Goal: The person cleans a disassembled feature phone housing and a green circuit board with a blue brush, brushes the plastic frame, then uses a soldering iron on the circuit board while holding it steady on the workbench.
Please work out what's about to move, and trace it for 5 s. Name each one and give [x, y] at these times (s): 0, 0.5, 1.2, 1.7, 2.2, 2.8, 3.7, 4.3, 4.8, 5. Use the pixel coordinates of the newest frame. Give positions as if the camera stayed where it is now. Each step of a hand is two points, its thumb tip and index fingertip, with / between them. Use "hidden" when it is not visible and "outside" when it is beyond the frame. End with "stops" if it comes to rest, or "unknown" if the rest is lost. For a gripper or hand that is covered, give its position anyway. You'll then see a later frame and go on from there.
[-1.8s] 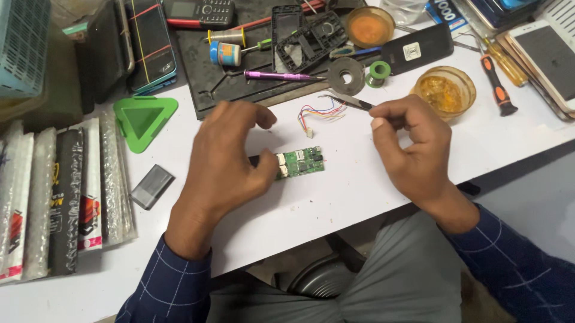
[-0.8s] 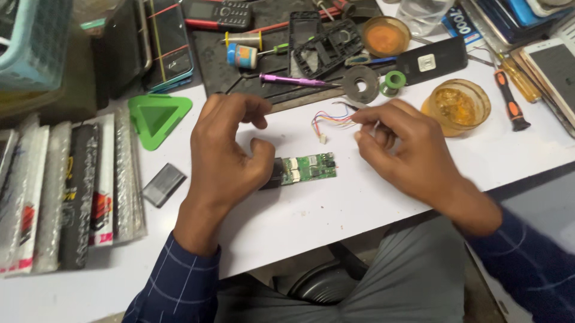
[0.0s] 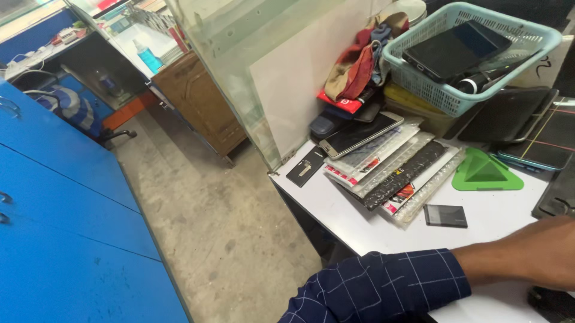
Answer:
green circuit board: [555, 307] [555, 307] [555, 307] [555, 307] outside outside outside outside outside outside

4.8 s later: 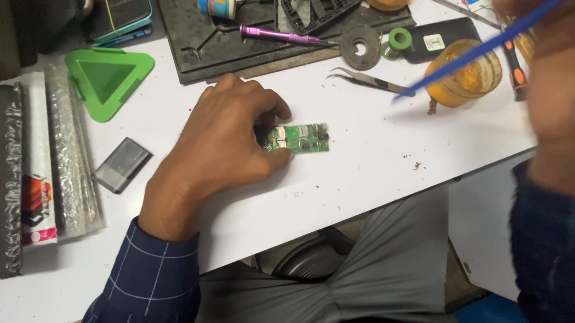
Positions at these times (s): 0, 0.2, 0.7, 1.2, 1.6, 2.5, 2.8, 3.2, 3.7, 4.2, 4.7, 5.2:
green circuit board: [289, 138] [286, 138] [283, 139] [284, 138] [286, 139] [283, 141] [281, 143] [272, 147] stops
blue toothbrush: [481, 49] [397, 80] [351, 125] [350, 144] [325, 130] [325, 128] [332, 157] [358, 156] [301, 136] [298, 132] [294, 116] [296, 117]
left hand: [280, 151]/[278, 119] [280, 155]/[275, 123] [275, 156]/[273, 125] [278, 156]/[275, 129] [281, 154]/[273, 134] [275, 156]/[271, 136] [275, 158]/[271, 133] [228, 177]/[228, 133] [258, 165]/[250, 138] [258, 169]/[252, 136] [248, 172]/[255, 133] [252, 177]/[258, 134]
right hand: [529, 21]/[516, 16] [421, 103]/[415, 86] [369, 143]/[345, 108] [367, 158]/[343, 124] [358, 163]/[335, 135] [353, 172]/[334, 136] [375, 183]/[351, 154] [392, 161]/[375, 142] [336, 132]/[323, 122] [332, 122]/[318, 116] [332, 111]/[311, 110] [326, 114]/[311, 113]

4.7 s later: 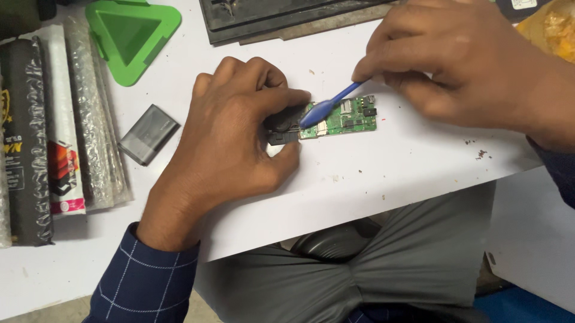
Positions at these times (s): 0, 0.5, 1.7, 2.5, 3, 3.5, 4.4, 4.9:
blue toothbrush: [356, 85] [358, 87] [383, 107] [377, 86] [388, 110] [416, 102] [399, 160] [391, 157]
left hand: [292, 149]/[302, 105] [295, 154]/[305, 105] [305, 141]/[303, 109] [305, 146]/[305, 112] [304, 145]/[302, 112] [309, 147]/[304, 105] [332, 139]/[322, 111] [330, 141]/[321, 114]
right hand: [392, 81]/[367, 79] [385, 85]/[368, 83] [411, 112]/[393, 98] [407, 98]/[391, 85] [417, 112]/[404, 103] [433, 116]/[429, 98] [406, 183]/[395, 150] [400, 187]/[388, 155]

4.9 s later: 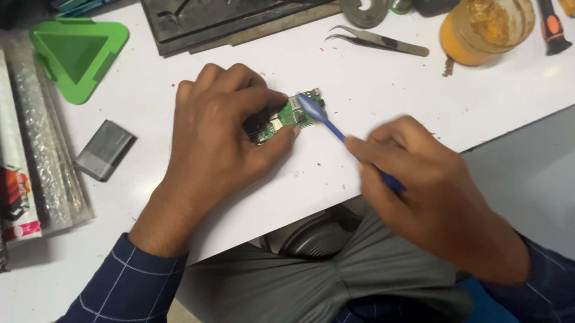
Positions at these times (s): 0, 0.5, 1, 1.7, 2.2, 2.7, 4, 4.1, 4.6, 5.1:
green circuit board: [283, 117] [283, 116] [281, 115] [285, 115] [284, 113] [288, 111] [279, 117] [281, 117] [239, 79] [240, 79]
blue toothbrush: [346, 141] [368, 153] [366, 151] [390, 143] [330, 173] [287, 160] [362, 53] [365, 41] [400, 73] [400, 73]
black plastic phone housing frame: hidden hidden hidden hidden hidden hidden outside outside outside [242, 50]
left hand: [291, 133]/[279, 108] [289, 134]/[277, 108] [289, 134]/[277, 108] [267, 130]/[270, 97] [258, 122]/[265, 106] [255, 124]/[254, 81] [272, 132]/[249, 66] [276, 138]/[258, 65] [240, 94]/[199, 30] [273, 117]/[245, 28]
right hand: [357, 169]/[343, 140] [386, 183]/[374, 157] [381, 186]/[368, 158] [406, 174]/[398, 142] [361, 205]/[344, 179] [310, 186]/[296, 152] [379, 84]/[377, 62] [369, 61]/[368, 35] outside [253, 86]/[248, 17]

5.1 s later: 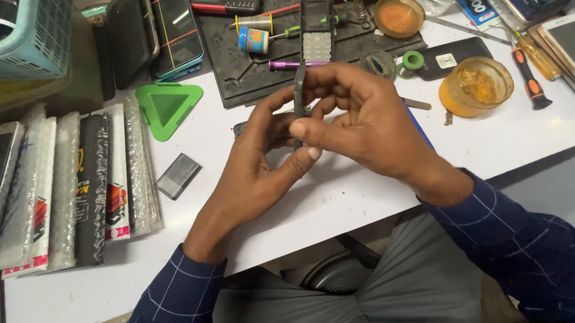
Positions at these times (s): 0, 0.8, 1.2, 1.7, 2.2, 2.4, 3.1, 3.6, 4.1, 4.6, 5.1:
blue toothbrush: [417, 127] [412, 79] [294, 58] [288, 49] [262, 88] [269, 79] [272, 78] [267, 91] [269, 75] [288, 19] [307, 5]
black plastic phone housing frame: [299, 104] [233, 61] [185, 64] [198, 71] [197, 73] [194, 72] [192, 73] [210, 78] [238, 80] [267, 93] [245, 87]
left hand: [317, 151]/[297, 88] [193, 36]/[275, 47] [125, 45]/[203, 29] [129, 46]/[212, 42] [132, 45]/[209, 47] [127, 46]/[206, 46] [122, 47]/[202, 45] [147, 44]/[216, 22] [182, 38]/[250, 8] [208, 46]/[296, 45] [166, 42]/[257, 24]
right hand: [304, 128]/[301, 81] [412, 90]/[416, 72] [295, 61]/[286, 45] [300, 65]/[302, 57] [282, 106]/[275, 93] [289, 97]/[283, 85] [291, 93]/[288, 82] [286, 106]/[276, 95] [285, 89]/[280, 75] [301, 40]/[301, 25] [318, 25]/[319, 14]

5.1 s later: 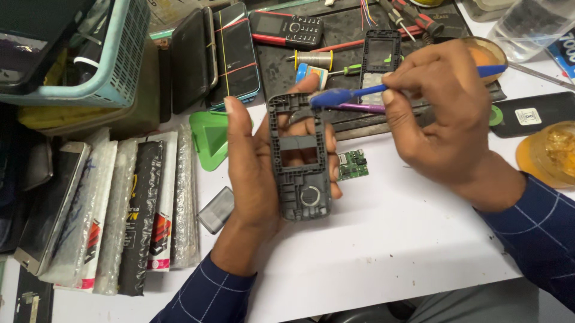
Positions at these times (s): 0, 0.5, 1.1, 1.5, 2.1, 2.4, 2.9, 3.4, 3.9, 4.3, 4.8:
blue toothbrush: [386, 88] [364, 99] [393, 89] [366, 103] [360, 131] [353, 156] [355, 133] [337, 158] [369, 102] [354, 125] [335, 156]
black plastic phone housing frame: [300, 156] [317, 166] [290, 153] [323, 168] [287, 147] [271, 142] [279, 141] [273, 139] [246, 107] [236, 109] [256, 143]
left hand: [227, 106]/[319, 82] [253, 107]/[339, 98] [224, 103]/[314, 85] [273, 103]/[353, 117] [245, 94]/[304, 90] [227, 94]/[283, 84] [233, 95]/[294, 82] [222, 99]/[290, 102] [257, 104]/[227, 107] [245, 100]/[221, 121] [225, 108]/[249, 95]
right hand: [388, 90]/[391, 82] [368, 101]/[372, 92] [387, 91]/[391, 85] [364, 106]/[369, 98] [358, 132]/[365, 123] [352, 162]/[357, 151] [351, 138]/[360, 128] [336, 166]/[341, 151] [376, 109]/[371, 100] [356, 126]/[351, 116] [343, 151]/[332, 140]

